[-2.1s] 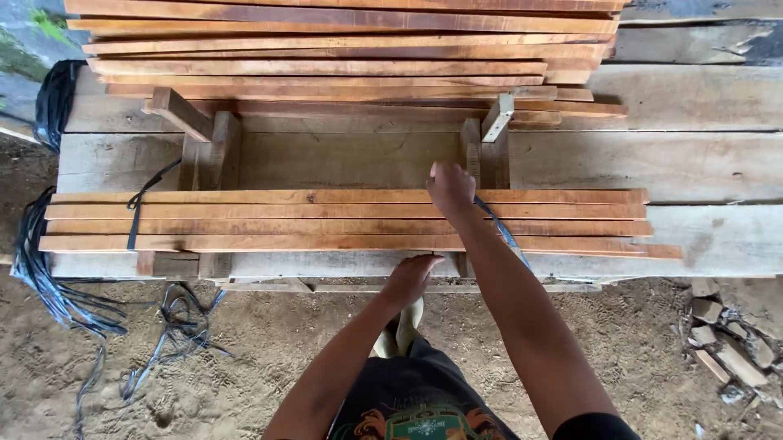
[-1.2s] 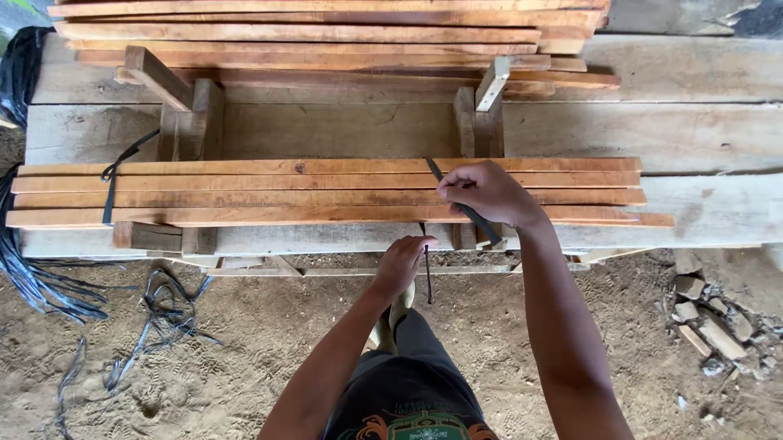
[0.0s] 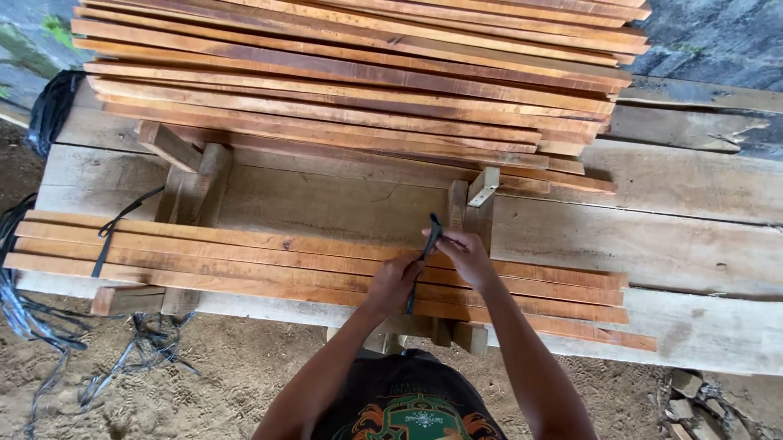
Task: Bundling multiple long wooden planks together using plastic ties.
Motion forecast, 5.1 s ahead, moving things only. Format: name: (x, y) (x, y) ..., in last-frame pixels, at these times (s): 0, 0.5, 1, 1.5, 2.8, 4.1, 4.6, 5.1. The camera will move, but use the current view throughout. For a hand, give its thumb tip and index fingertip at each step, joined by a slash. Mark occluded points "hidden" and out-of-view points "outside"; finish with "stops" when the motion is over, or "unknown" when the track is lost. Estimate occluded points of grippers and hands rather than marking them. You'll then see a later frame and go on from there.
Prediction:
black plastic tie: (423, 257) (422, 252) (418, 266) (415, 264) (419, 261) (418, 272) (421, 270) (413, 261)
left hand: (421, 262)/(422, 257) (424, 252)/(422, 253) (416, 256)/(421, 264) (414, 242)/(428, 260) (418, 265)/(421, 273) (415, 269)/(421, 283) (420, 265)/(425, 276) (407, 263)/(410, 260)
right hand: (438, 241)/(428, 231) (434, 240)/(432, 233) (426, 254)/(421, 254) (440, 257)/(426, 248) (444, 200)/(442, 201) (410, 212)/(413, 226) (412, 212)/(413, 225) (414, 204)/(415, 221)

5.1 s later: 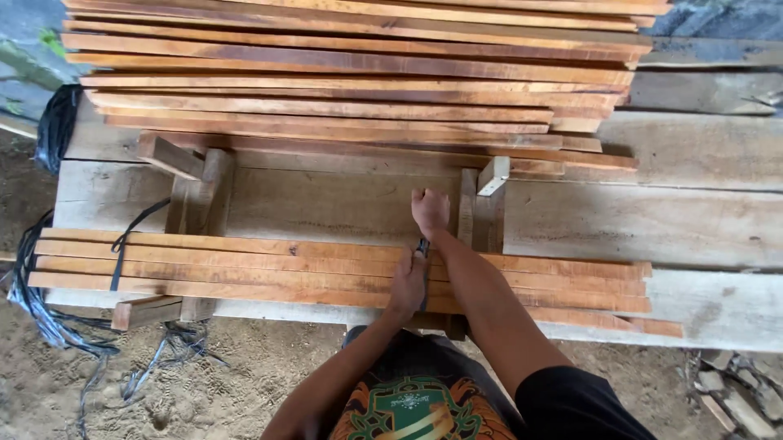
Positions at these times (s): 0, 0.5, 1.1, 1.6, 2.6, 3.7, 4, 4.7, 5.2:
black plastic tie: (423, 251) (431, 261) (430, 255) (431, 264) (430, 260) (431, 259) (432, 260) (434, 269) (433, 268)
left hand: (416, 253)/(420, 250) (426, 252)/(429, 273) (426, 239)/(428, 244) (422, 216)/(419, 232) (428, 240)/(425, 261) (438, 256)/(431, 252) (438, 255)/(434, 250) (427, 261)/(432, 252) (427, 265)/(427, 256)
right hand: (422, 192)/(424, 209) (419, 204)/(423, 219) (463, 200)/(466, 214) (442, 272)/(434, 263) (454, 255)/(447, 254) (437, 267)/(437, 256) (439, 261)/(434, 251) (440, 260)/(432, 252) (440, 247)/(439, 255)

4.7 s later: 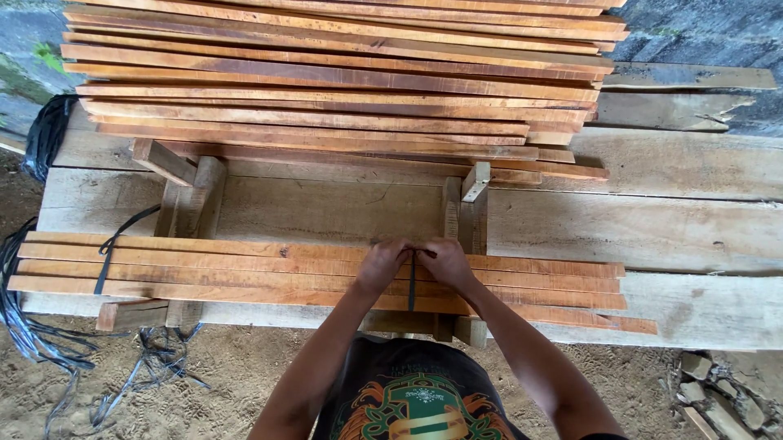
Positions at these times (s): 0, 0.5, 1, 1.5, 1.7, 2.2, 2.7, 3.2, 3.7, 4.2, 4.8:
bundle of long wooden planks: (324, 275) (324, 275) (324, 275) (324, 275) (324, 275) (324, 275) (316, 278) (318, 276) (322, 251) (331, 233) (339, 216)
black plastic tie: (414, 260) (414, 261) (414, 261) (413, 252) (411, 249) (411, 269) (384, 248) (395, 261) hidden hidden (396, 249)
left hand: (407, 253)/(412, 245) (407, 255)/(407, 247) (414, 253)/(410, 251) (412, 260)/(408, 265) (412, 258)/(406, 267) (392, 285)/(392, 275) (229, 283)/(227, 253) (224, 295)/(243, 268) (217, 262)/(235, 236) (235, 244)/(229, 219) (248, 224)/(240, 201)
right hand: (419, 252)/(412, 244) (420, 243)/(420, 251) (421, 237)/(419, 242) (413, 216)/(411, 215) (409, 213)/(409, 214) (403, 211)/(409, 211) (370, 264)/(385, 249) (388, 315)/(362, 270) (372, 279)/(371, 240) (377, 255)/(394, 231) (377, 233)/(393, 213)

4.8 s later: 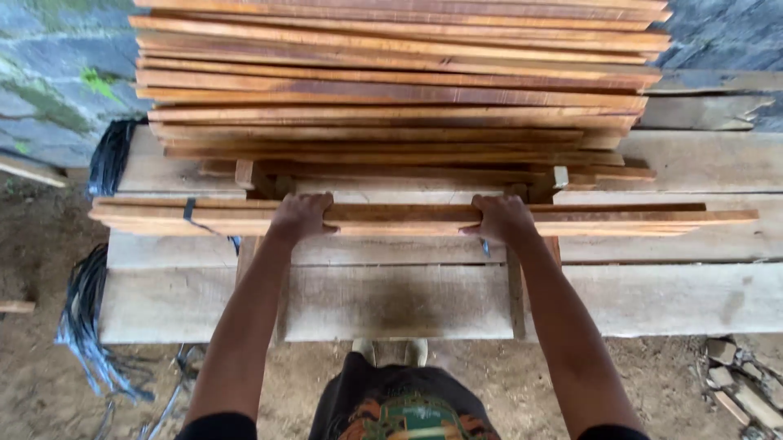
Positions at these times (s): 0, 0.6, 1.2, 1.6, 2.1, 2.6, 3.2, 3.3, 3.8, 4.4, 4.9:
bundle of long wooden planks: (414, 219) (415, 212) (415, 269) (408, 243) (407, 240) (404, 229) (409, 220) (407, 222) (409, 248) (405, 241) (407, 238)
black plastic tie: (485, 246) (487, 243) (493, 307) (502, 298) (496, 251) (491, 207) (495, 209) (494, 211) (556, 246) (542, 219) (533, 221)
left hand: (333, 231)/(324, 208) (334, 225)/(331, 202) (336, 282)/(326, 256) (351, 236)/(334, 215) (359, 274)/(346, 223) (335, 250)/(351, 211) (340, 236)/(357, 209) (334, 248)/(357, 212) (326, 262)/(331, 235) (328, 257)/(322, 232) (331, 252)/(328, 224)
right hand: (465, 232)/(477, 211) (473, 229)/(474, 205) (472, 291)/(480, 267) (463, 250)/(472, 218) (454, 277)/(459, 226) (467, 257)/(456, 210) (469, 249)/(454, 208) (470, 253)/(454, 210) (481, 261)/(471, 231) (472, 255)/(485, 231) (462, 250)/(473, 228)

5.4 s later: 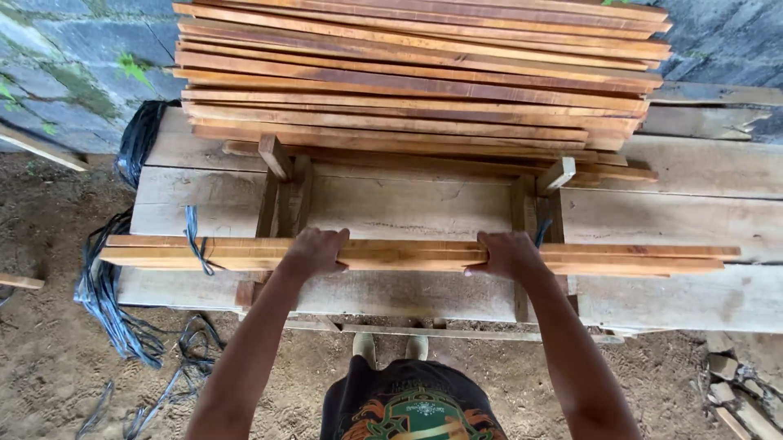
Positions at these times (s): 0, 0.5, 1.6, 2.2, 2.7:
bundle of long wooden planks: (416, 255) (413, 231) (413, 205) (418, 206) (428, 216)
black plastic tie: (542, 233) (520, 198) (496, 189) (496, 182) (506, 188)
left hand: (340, 267)/(342, 236) (352, 228)/(348, 200) (352, 205)/(346, 181) (382, 244)/(378, 241) (381, 227)/(379, 239)
right hand: (471, 270)/(485, 247) (452, 240)/(473, 203) (451, 207)/(462, 185) (445, 171)/(452, 171) (423, 182)/(448, 203)

